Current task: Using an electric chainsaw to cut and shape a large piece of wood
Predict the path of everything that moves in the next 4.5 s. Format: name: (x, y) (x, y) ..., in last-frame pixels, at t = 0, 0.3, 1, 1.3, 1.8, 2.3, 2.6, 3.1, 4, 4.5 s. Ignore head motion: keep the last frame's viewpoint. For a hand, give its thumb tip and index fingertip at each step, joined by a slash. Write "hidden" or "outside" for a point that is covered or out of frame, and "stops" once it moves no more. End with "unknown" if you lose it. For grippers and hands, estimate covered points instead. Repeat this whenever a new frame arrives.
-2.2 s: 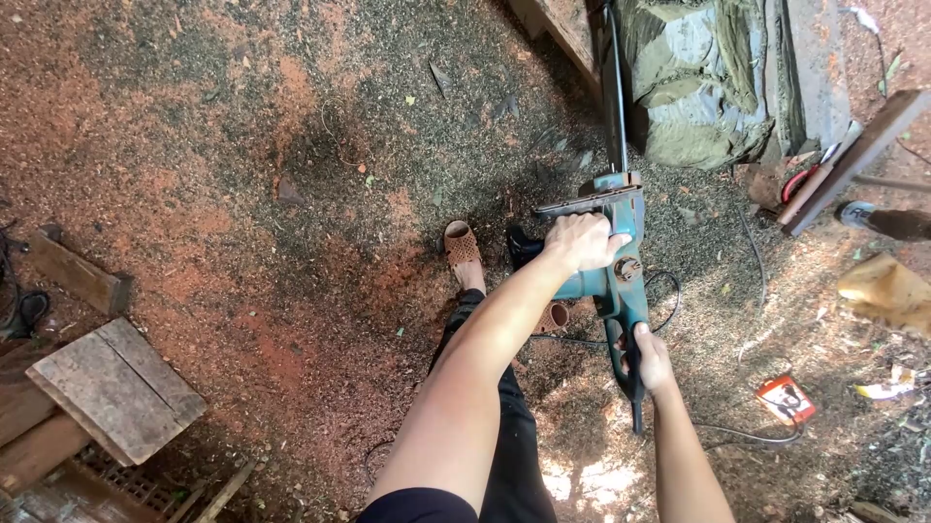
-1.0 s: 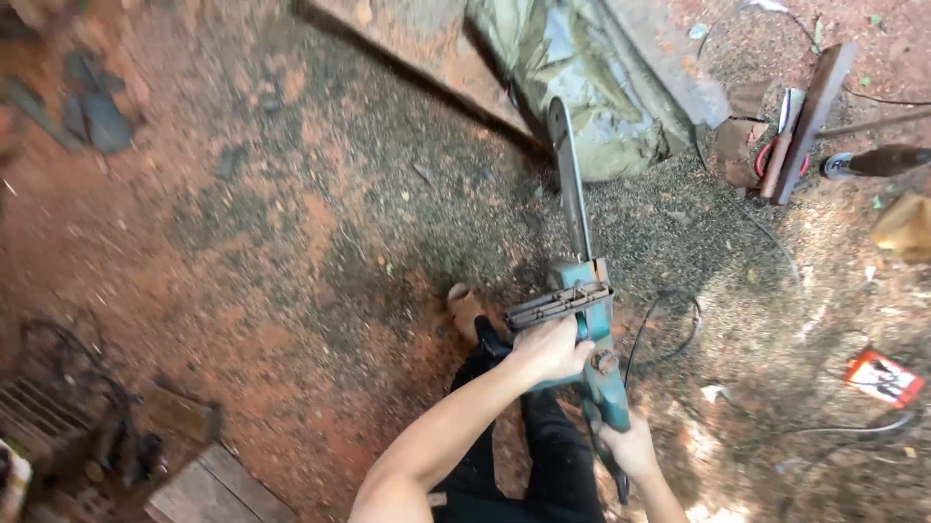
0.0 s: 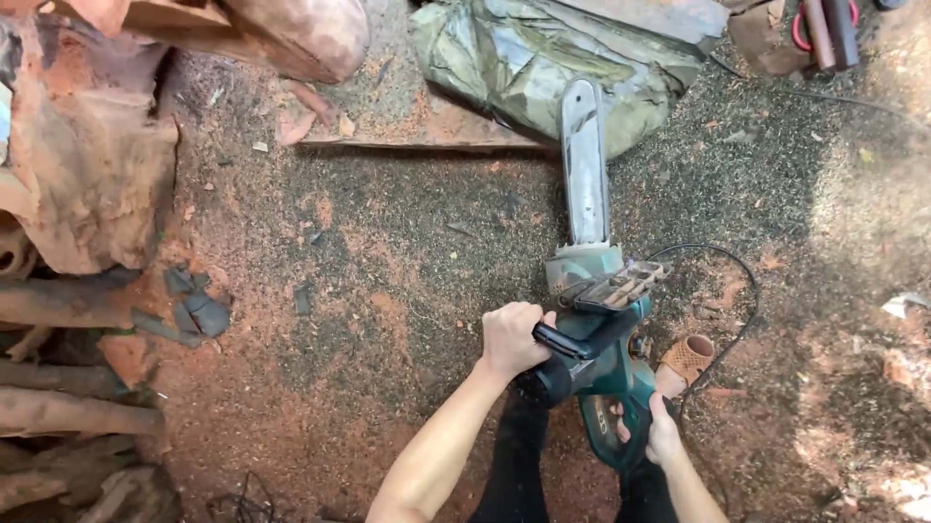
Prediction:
teal electric chainsaw: (596, 320) (602, 318) (606, 306) (606, 302) (613, 294) (622, 290) (617, 279) (612, 302) (613, 282) (615, 284)
left hand: (549, 315)/(532, 333) (560, 318)/(546, 336) (560, 314)/(551, 327) (562, 308)/(555, 325) (571, 317)/(565, 318) (573, 296)/(565, 308) (579, 287)/(569, 298) (572, 306)/(562, 319) (568, 285)/(559, 300) (567, 288)/(559, 302)
right hand: (656, 389)/(616, 411) (667, 381)/(627, 407) (677, 361)/(643, 379) (676, 355)/(651, 358) (686, 342)/(664, 346) (682, 333)/(682, 347) (689, 325)/(669, 340) (681, 352)/(667, 360) (677, 331)/(667, 346) (679, 331)/(666, 347)

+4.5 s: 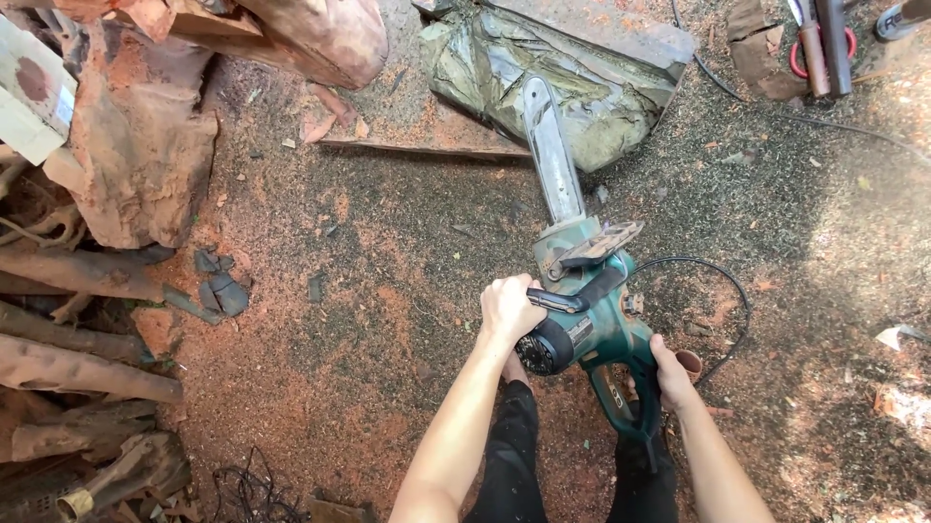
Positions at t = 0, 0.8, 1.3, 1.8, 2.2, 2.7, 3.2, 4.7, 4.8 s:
teal electric chainsaw: (585, 288) (580, 286) (577, 287) (574, 287) (572, 290) (571, 290) (568, 292) (701, 323) (708, 320)
left hand: (536, 288)/(530, 300) (531, 287)/(526, 299) (526, 285)/(522, 298) (524, 286)/(519, 298) (522, 290)/(516, 302) (520, 290)/(514, 302) (516, 290)/(510, 302) (631, 323)/(619, 349) (635, 317)/(622, 342)
right hand: (643, 337)/(634, 353) (642, 337)/(623, 347) (639, 338)/(624, 343) (637, 338)/(621, 346) (635, 342)/(618, 350) (632, 343)/(615, 351) (628, 342)/(611, 353) (829, 377)/(799, 426) (838, 379)/(807, 431)

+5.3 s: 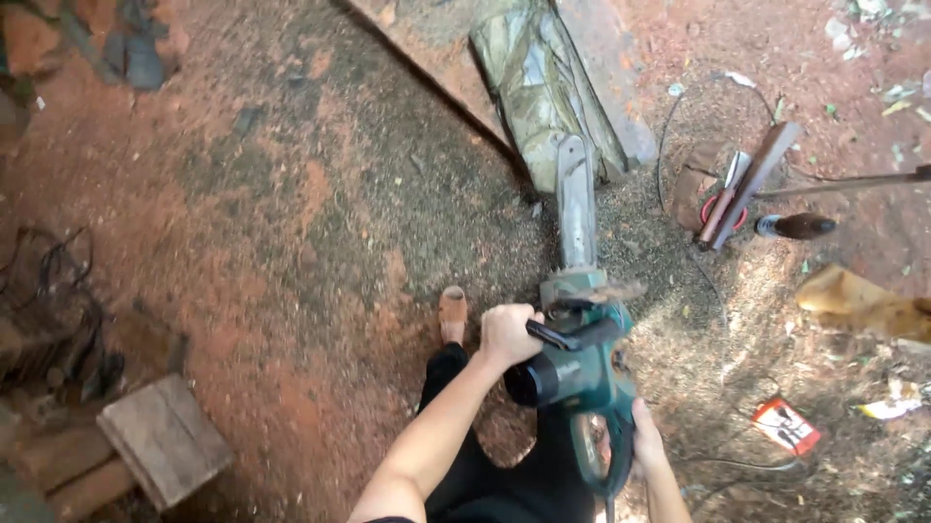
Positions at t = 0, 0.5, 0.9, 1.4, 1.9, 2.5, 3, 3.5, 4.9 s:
teal electric chainsaw: (582, 334) (618, 326) (625, 318) (643, 300) (654, 308) (668, 323) (655, 280) (674, 314) (713, 299)
left hand: (539, 317)/(526, 332) (571, 319)/(562, 328) (569, 308)/(564, 315) (578, 298)/(577, 296) (588, 304)/(587, 300) (602, 325)/(597, 329) (586, 280)/(582, 282) (610, 313)/(607, 319) (647, 307)/(646, 320)
right hand: (635, 397)/(612, 409) (680, 375)/(657, 388) (693, 364)/(674, 376) (715, 336)/(699, 361) (732, 332)/(727, 372) (738, 354)/(730, 379) (730, 301)/(730, 335) (752, 334)/(749, 365) (794, 313)/(792, 338)

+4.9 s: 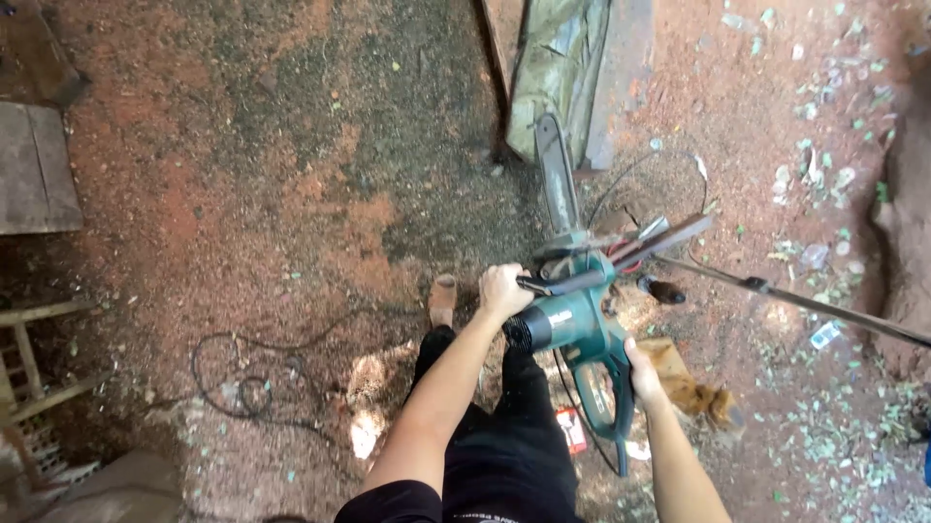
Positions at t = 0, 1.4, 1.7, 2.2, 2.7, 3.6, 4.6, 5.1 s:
teal electric chainsaw: (576, 298) (562, 278) (560, 264) (553, 264) (547, 280) (545, 275) (542, 255) (538, 266)
left hand: (530, 275)/(524, 284) (507, 257)/(497, 275) (503, 238)/(500, 255) (497, 240)/(488, 258) (503, 253)/(481, 274) (498, 244)/(488, 266) (502, 227)/(479, 241) (499, 242)/(479, 254)
right hand: (617, 337)/(606, 355) (601, 327)/(586, 342) (598, 309)/(584, 327) (592, 316)/(571, 316) (584, 334)/(559, 337) (584, 327)/(557, 339) (576, 296)/(558, 324) (578, 312)/(558, 338)

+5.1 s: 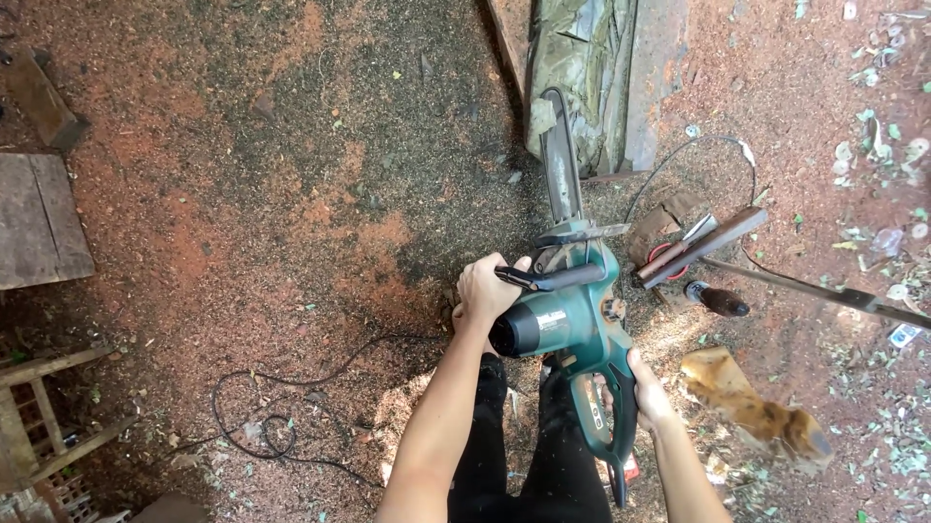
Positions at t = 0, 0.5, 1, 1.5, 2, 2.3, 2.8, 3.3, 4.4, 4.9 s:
teal electric chainsaw: (576, 288) (575, 294) (576, 288) (578, 275) (577, 281) (575, 282) (571, 283) (565, 282) (624, 314) (616, 301)
left hand: (527, 264)/(504, 280) (511, 268)/(500, 290) (514, 264)/(506, 278) (517, 250)/(513, 264) (514, 257)/(510, 270) (510, 258)/(505, 273) (509, 259)/(505, 273) (506, 261)/(501, 274) (545, 311)/(535, 330) (537, 300)/(529, 317)
right hand: (629, 341)/(606, 370) (630, 355)/(600, 354) (629, 335)/(606, 364) (630, 319)/(611, 350) (625, 328)/(609, 355) (625, 325)/(610, 353) (623, 321)/(605, 348) (619, 322)/(604, 352) (667, 382)/(665, 377) (660, 384)/(657, 343)

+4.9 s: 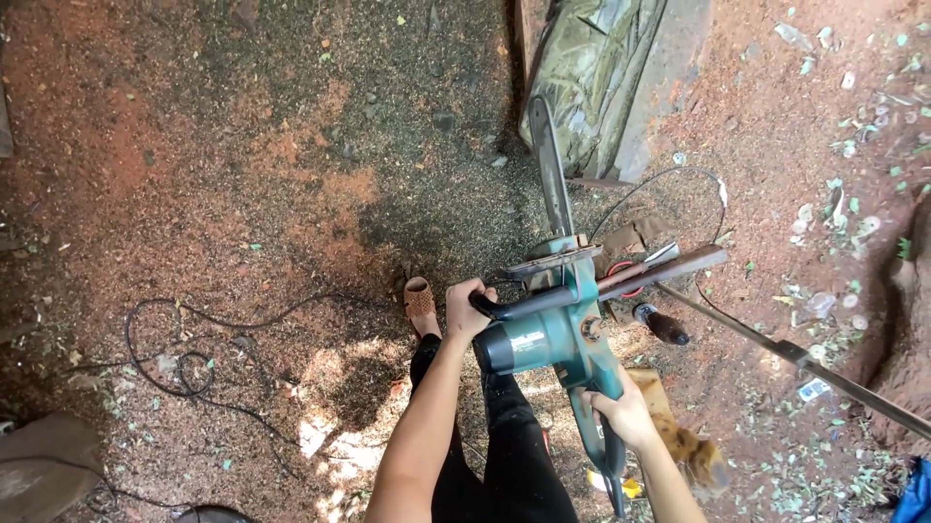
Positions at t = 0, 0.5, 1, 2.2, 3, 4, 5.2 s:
teal electric chainsaw: (567, 308) (565, 307) (563, 310) (558, 306) (555, 299) (533, 320) (535, 282)
left hand: (490, 290)/(478, 305) (487, 291)/(475, 305) (486, 291)/(474, 307) (484, 288)/(473, 303) (482, 279)/(472, 296) (467, 308)/(455, 321) (468, 255)/(459, 268)
right hand: (589, 398)/(595, 357) (586, 400)/(593, 356) (580, 401)/(589, 359) (580, 398)/(587, 353) (576, 391)/(584, 347) (558, 408)/(557, 377) (541, 386)/(549, 374)

